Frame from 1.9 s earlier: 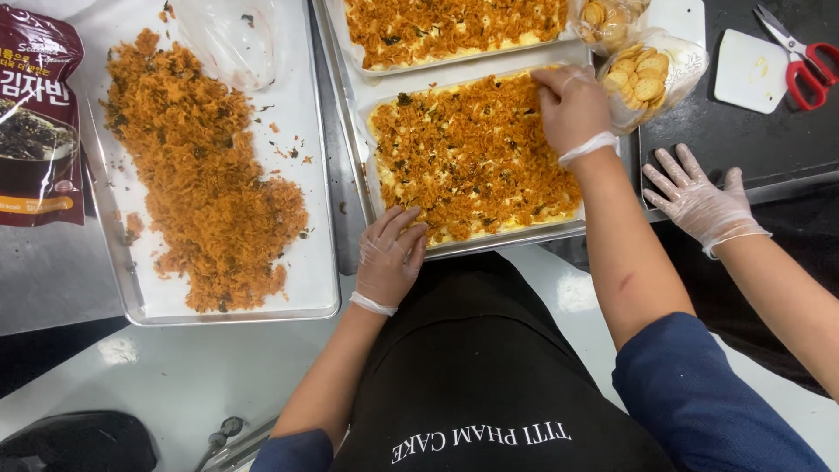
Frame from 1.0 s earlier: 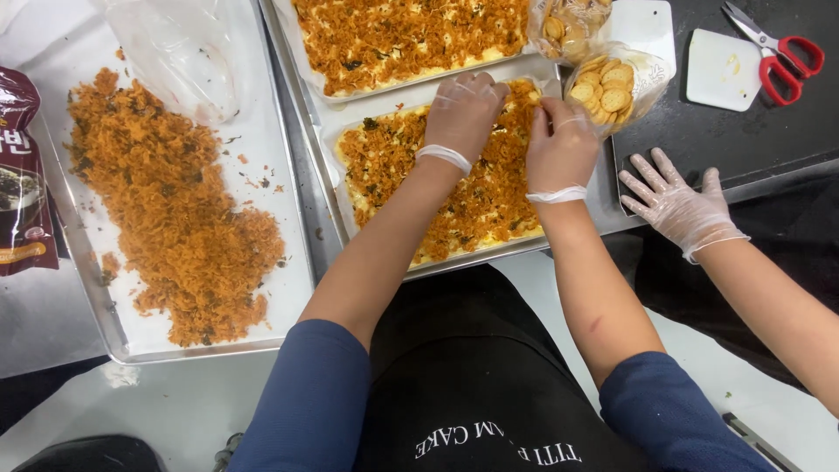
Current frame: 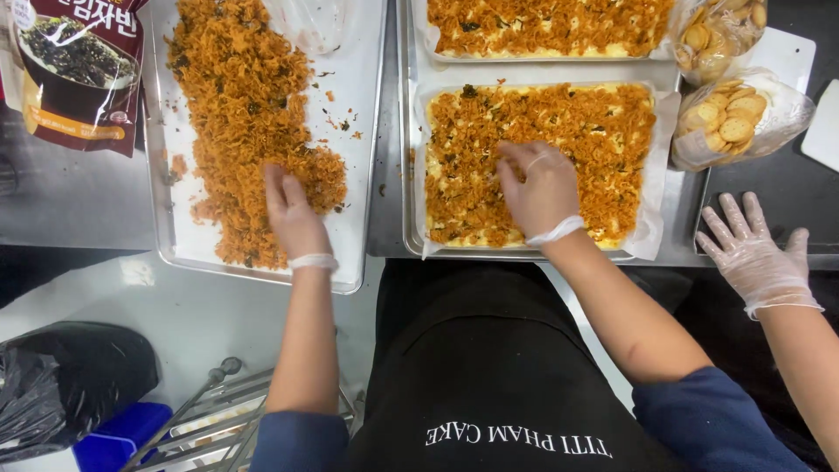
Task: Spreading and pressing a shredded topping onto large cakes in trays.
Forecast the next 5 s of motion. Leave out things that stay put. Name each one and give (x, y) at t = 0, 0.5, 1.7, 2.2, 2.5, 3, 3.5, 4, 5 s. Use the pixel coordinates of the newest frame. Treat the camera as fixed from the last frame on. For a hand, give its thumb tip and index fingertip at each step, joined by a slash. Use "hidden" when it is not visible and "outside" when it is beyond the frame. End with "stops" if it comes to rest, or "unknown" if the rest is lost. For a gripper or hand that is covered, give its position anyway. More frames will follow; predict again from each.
pinch of orange shredded topping: hidden hidden hidden hidden hidden hidden (647, 211) (590, 202) (581, 211)
left hand: (299, 178)/(287, 168) (420, 184)/(406, 156) (440, 176)/(424, 139) (444, 164)/(434, 123) (473, 168)/(473, 129) (540, 204)/(548, 156) (565, 177)/(569, 160) (483, 196)/(485, 183) (354, 185)/(329, 151)
right hand: (493, 167)/(494, 151) (505, 133)/(510, 133) (502, 102)/(505, 101) (479, 125)/(462, 112) (540, 180)/(541, 162) (587, 179)/(594, 166) (646, 216)/(652, 214) (584, 199)/(589, 195) (575, 218)/(589, 200)

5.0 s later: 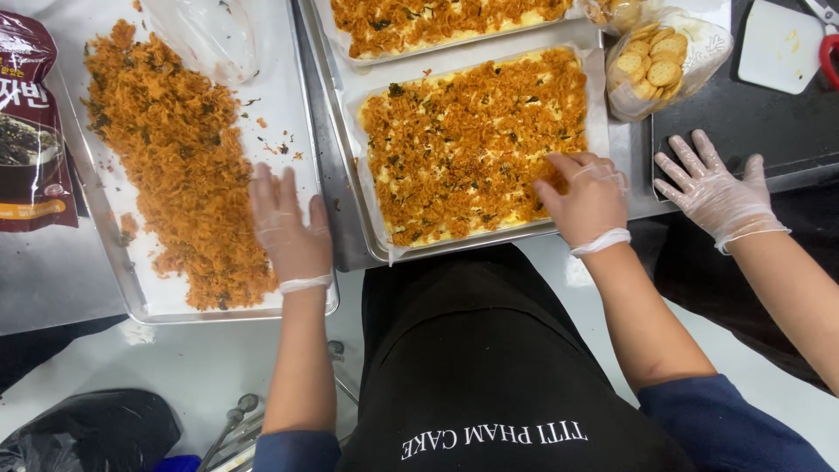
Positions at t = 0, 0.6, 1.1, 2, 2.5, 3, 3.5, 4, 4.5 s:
left hand: (312, 201)/(278, 173) (249, 203)/(239, 195) (259, 213)/(223, 193) (476, 171)/(475, 143) (541, 201)/(547, 148) (515, 164)/(498, 100) (520, 121)/(508, 67) (471, 173)/(455, 116) (474, 263)/(481, 232)
right hand: (543, 180)/(553, 158) (535, 170)/(534, 162) (486, 174)/(483, 158) (560, 191)/(566, 175) (566, 168)/(569, 145) (557, 106)/(575, 73) (538, 83)/(540, 54) (537, 142)/(549, 91) (533, 250)/(506, 232)

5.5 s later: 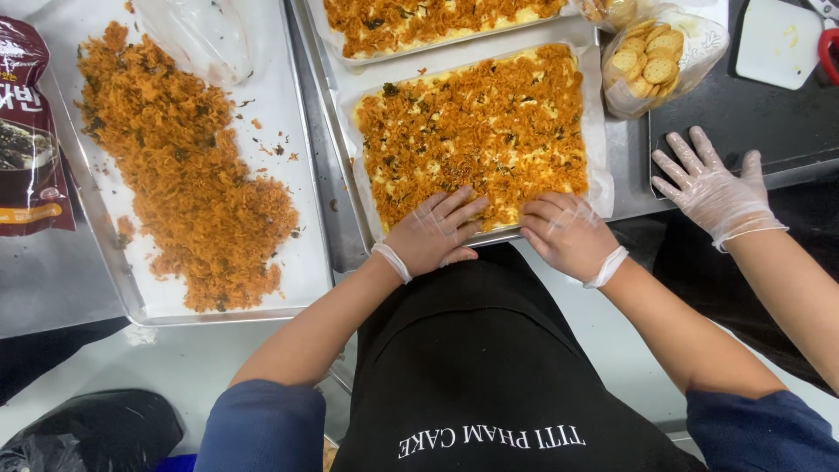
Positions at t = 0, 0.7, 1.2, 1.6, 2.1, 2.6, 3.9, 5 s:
left hand: (475, 260)/(481, 221) (495, 197)/(494, 169) (511, 184)/(516, 146) (452, 176)/(414, 129) (423, 176)/(415, 152) (410, 181)/(406, 170) (347, 171)/(336, 160) (488, 129)/(466, 67)
right hand: (525, 234)/(518, 218) (516, 167)/(520, 162) (530, 173)/(525, 160) (553, 146)/(551, 129) (451, 155)/(449, 141) (428, 178)/(415, 153) (433, 169)/(433, 156) (542, 78)/(550, 36)

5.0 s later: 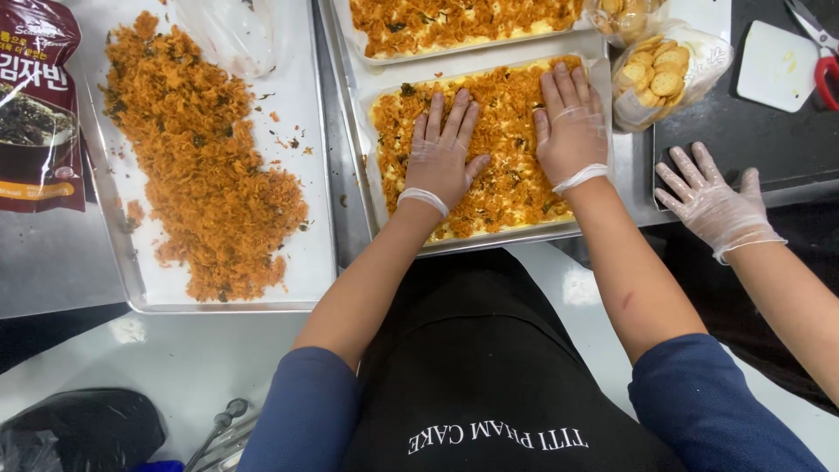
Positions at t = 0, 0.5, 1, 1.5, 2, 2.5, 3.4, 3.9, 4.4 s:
left hand: (488, 155)/(471, 98) (509, 191)/(508, 143) (514, 186)/(506, 182) (516, 191)/(514, 184) (540, 171)/(552, 125) (509, 177)/(508, 151) (494, 240)/(491, 227) (491, 236)/(496, 229) (474, 250)/(492, 219)
right hand: (539, 113)/(548, 76) (528, 206)/(523, 175) (531, 190)/(536, 177) (560, 151)/(565, 140) (551, 180)/(552, 153) (533, 220)/(531, 213) (510, 230)/(514, 225) (524, 226)/(517, 221) (519, 229)/(508, 219)

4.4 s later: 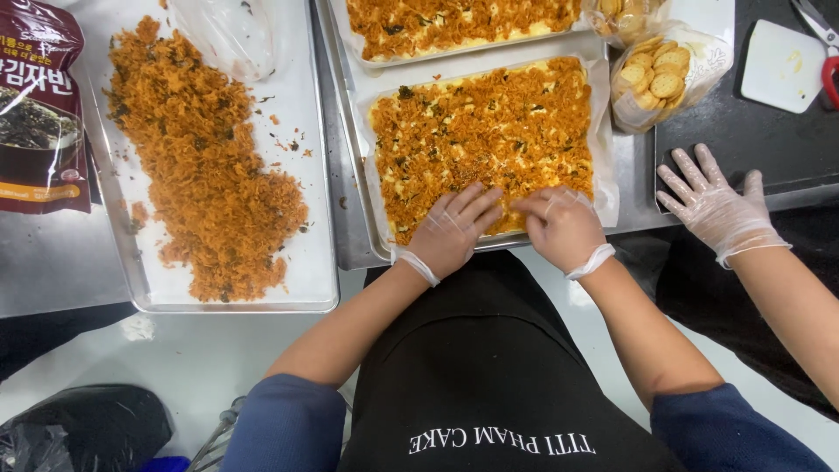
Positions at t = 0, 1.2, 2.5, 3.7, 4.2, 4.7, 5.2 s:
left hand: (479, 236)/(498, 204) (328, 211)/(321, 189) (350, 195)/(345, 171) (435, 147)/(412, 98) (450, 171)/(414, 116) (465, 210)/(444, 151) (460, 216)/(439, 165)
right hand: (526, 215)/(514, 204) (452, 134)/(443, 124) (393, 132)/(391, 123) (436, 94)/(441, 90) (473, 150)/(472, 117) (565, 97)/(570, 71) (560, 46)/(567, 45)

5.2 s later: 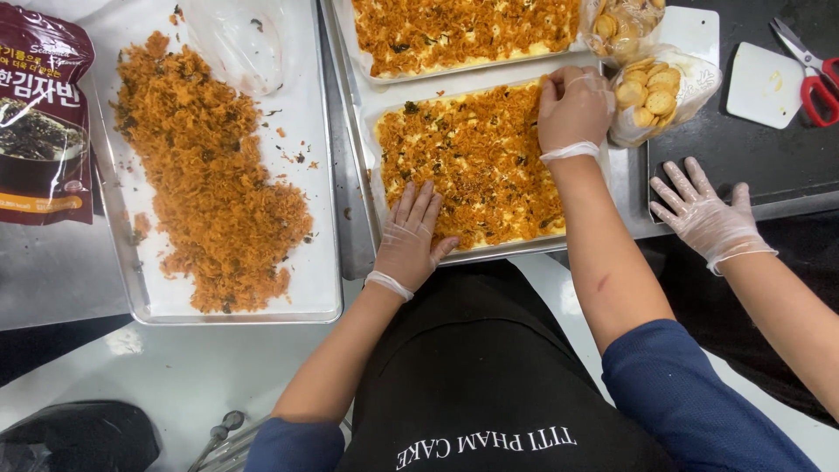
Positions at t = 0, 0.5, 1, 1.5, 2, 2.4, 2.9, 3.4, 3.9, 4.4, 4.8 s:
left hand: (457, 240)/(436, 192) (461, 207)/(453, 176) (514, 90)/(521, 74) (506, 99)/(499, 101) (449, 249)/(445, 238) (455, 256)/(445, 254) (453, 253)/(452, 254) (470, 245)/(472, 245) (489, 241)/(484, 238) (464, 254)/(467, 246) (450, 262)/(456, 245)
right hand: (546, 84)/(553, 84) (543, 87)/(546, 86) (529, 83)/(533, 81) (546, 108)/(547, 99) (468, 245)/(468, 239) (493, 243)/(494, 235) (516, 174)/(521, 171) (501, 228)/(505, 226) (495, 247)/(495, 234) (505, 253)/(500, 240) (494, 246)/(494, 240)

